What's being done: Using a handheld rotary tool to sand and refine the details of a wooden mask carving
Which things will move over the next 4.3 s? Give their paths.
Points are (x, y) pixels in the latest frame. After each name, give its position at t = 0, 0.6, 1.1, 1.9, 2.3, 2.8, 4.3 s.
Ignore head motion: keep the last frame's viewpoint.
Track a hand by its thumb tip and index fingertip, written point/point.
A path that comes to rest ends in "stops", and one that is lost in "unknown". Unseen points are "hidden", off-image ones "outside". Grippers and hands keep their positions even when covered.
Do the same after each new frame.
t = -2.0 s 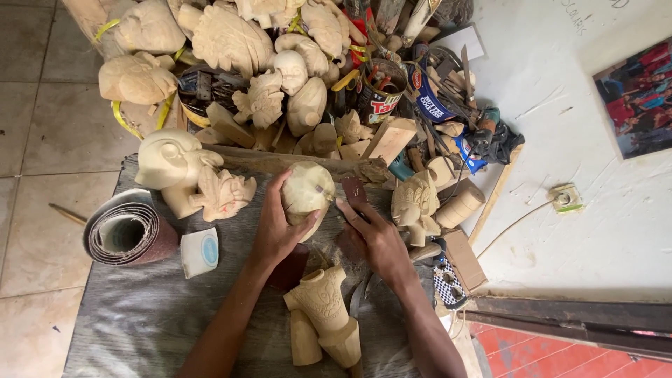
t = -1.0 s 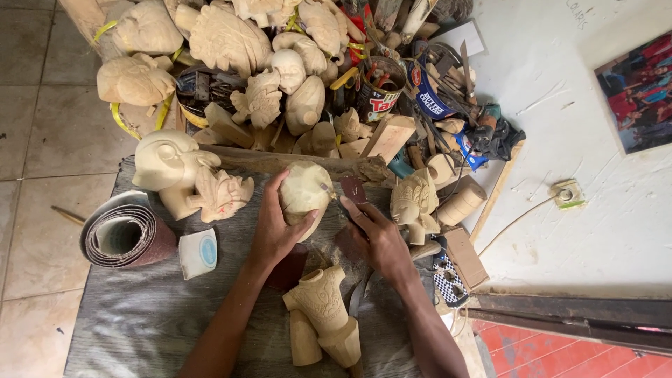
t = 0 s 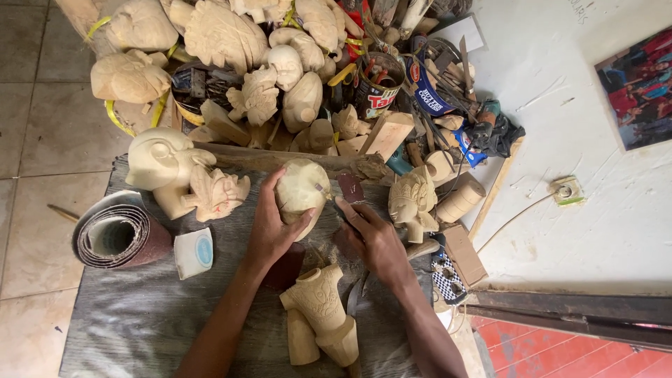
right hand: (344, 229)/(334, 202) (344, 231)/(334, 207) (352, 225)/(346, 200) (342, 227)/(339, 198) (348, 225)/(345, 196) (349, 221)/(346, 192) (344, 230)/(337, 201)

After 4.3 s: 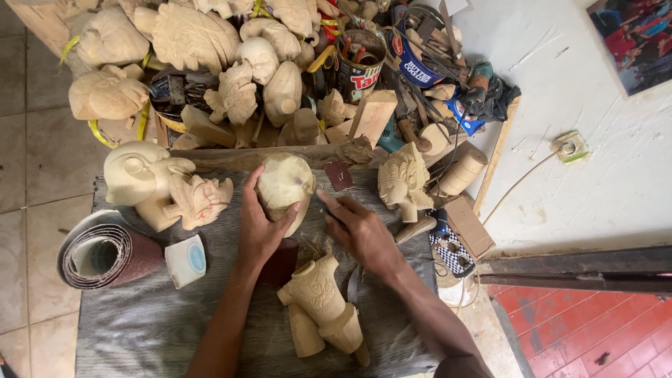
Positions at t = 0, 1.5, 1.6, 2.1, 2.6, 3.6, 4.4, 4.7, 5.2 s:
left hand: (298, 204)/(260, 166) (297, 204)/(259, 166) (298, 204)/(259, 165) (298, 205)/(259, 164) (293, 210)/(255, 165) (295, 214)/(250, 164) (295, 214)/(253, 165) (300, 210)/(249, 173) (302, 218)/(262, 161)

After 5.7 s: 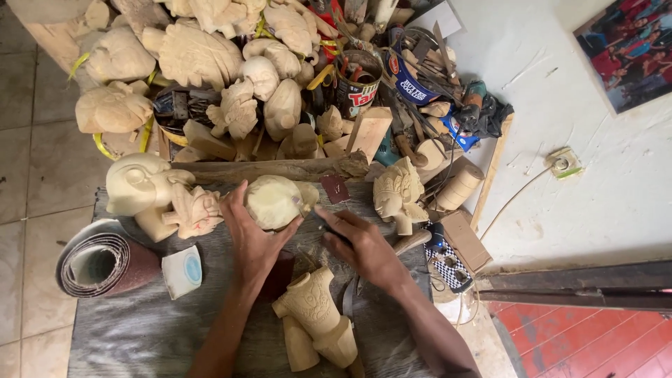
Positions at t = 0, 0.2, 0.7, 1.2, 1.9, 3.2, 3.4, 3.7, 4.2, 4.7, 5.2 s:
black handheld rotary tool: (330, 227) (323, 229) (324, 225) (321, 225) (320, 227) (313, 230) (313, 229) (312, 231) (319, 229) (324, 226) (324, 225)
right hand: (326, 238)/(314, 208) (322, 239)/(311, 213) (322, 237)/(310, 210) (319, 233)/(304, 206) (321, 235)/(306, 212) (311, 240)/(300, 222) (312, 242)/(299, 220) (312, 243)/(299, 220) (319, 239)/(304, 216) (322, 235)/(309, 211) (324, 234)/(309, 212)

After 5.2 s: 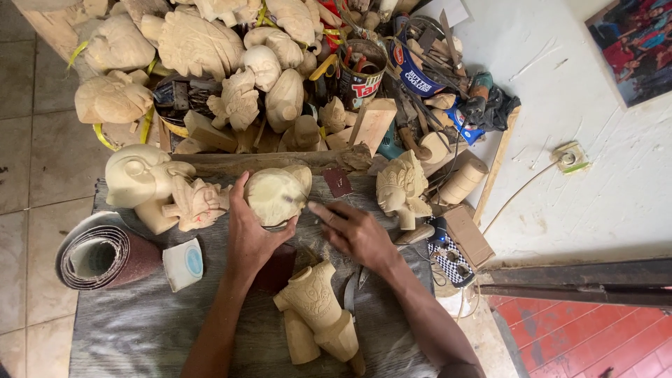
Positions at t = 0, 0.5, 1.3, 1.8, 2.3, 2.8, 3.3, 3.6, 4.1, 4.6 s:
black handheld rotary tool: (327, 219) (328, 217) (322, 222) (320, 225) (318, 229) (317, 229) (319, 217) (320, 216) (324, 212) (329, 210)

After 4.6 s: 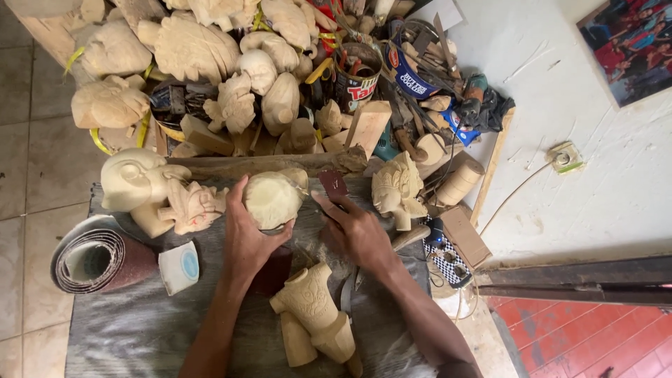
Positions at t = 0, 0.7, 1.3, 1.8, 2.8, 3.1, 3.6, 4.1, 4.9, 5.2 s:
black handheld rotary tool: (324, 211) (325, 222) (325, 221) (323, 227) (329, 214) (334, 213) (337, 213) (335, 218) (331, 223) (334, 216)
left hand: (289, 224)/(244, 177) (294, 236)/(260, 179) (295, 225)/(249, 180) (291, 237)/(257, 177) (295, 226)/(253, 182) (298, 230)/(256, 180) (295, 234)/(258, 181) (305, 229)/(263, 183) (299, 224)/(254, 178) (299, 225)/(256, 178)
right hand: (324, 221)/(312, 197) (323, 233)/(310, 208) (323, 231)/(308, 204) (322, 237)/(305, 212) (324, 223)/(310, 201) (327, 223)/(315, 202) (333, 224)/(318, 199) (333, 228)/(316, 201) (329, 230)/(310, 211) (332, 226)/(314, 203)

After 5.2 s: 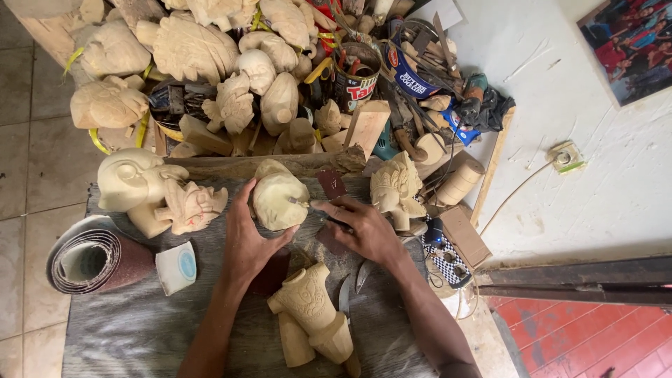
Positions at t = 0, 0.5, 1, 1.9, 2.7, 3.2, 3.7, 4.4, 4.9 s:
left hand: (296, 225)/(253, 178) (274, 241)/(276, 167) (288, 238)/(289, 172) (286, 222)/(261, 174) (289, 229)/(277, 167) (291, 225)/(259, 180) (295, 221)/(261, 179) (295, 222)/(270, 159) (295, 206)/(253, 159)
right hand: (329, 227)/(311, 203) (333, 220)/(324, 195) (335, 220)/(324, 195) (334, 231)/(318, 205) (330, 226)/(319, 204) (320, 232)/(313, 216) (322, 233)/(312, 213) (332, 229)/(318, 203) (321, 230)/(308, 203)

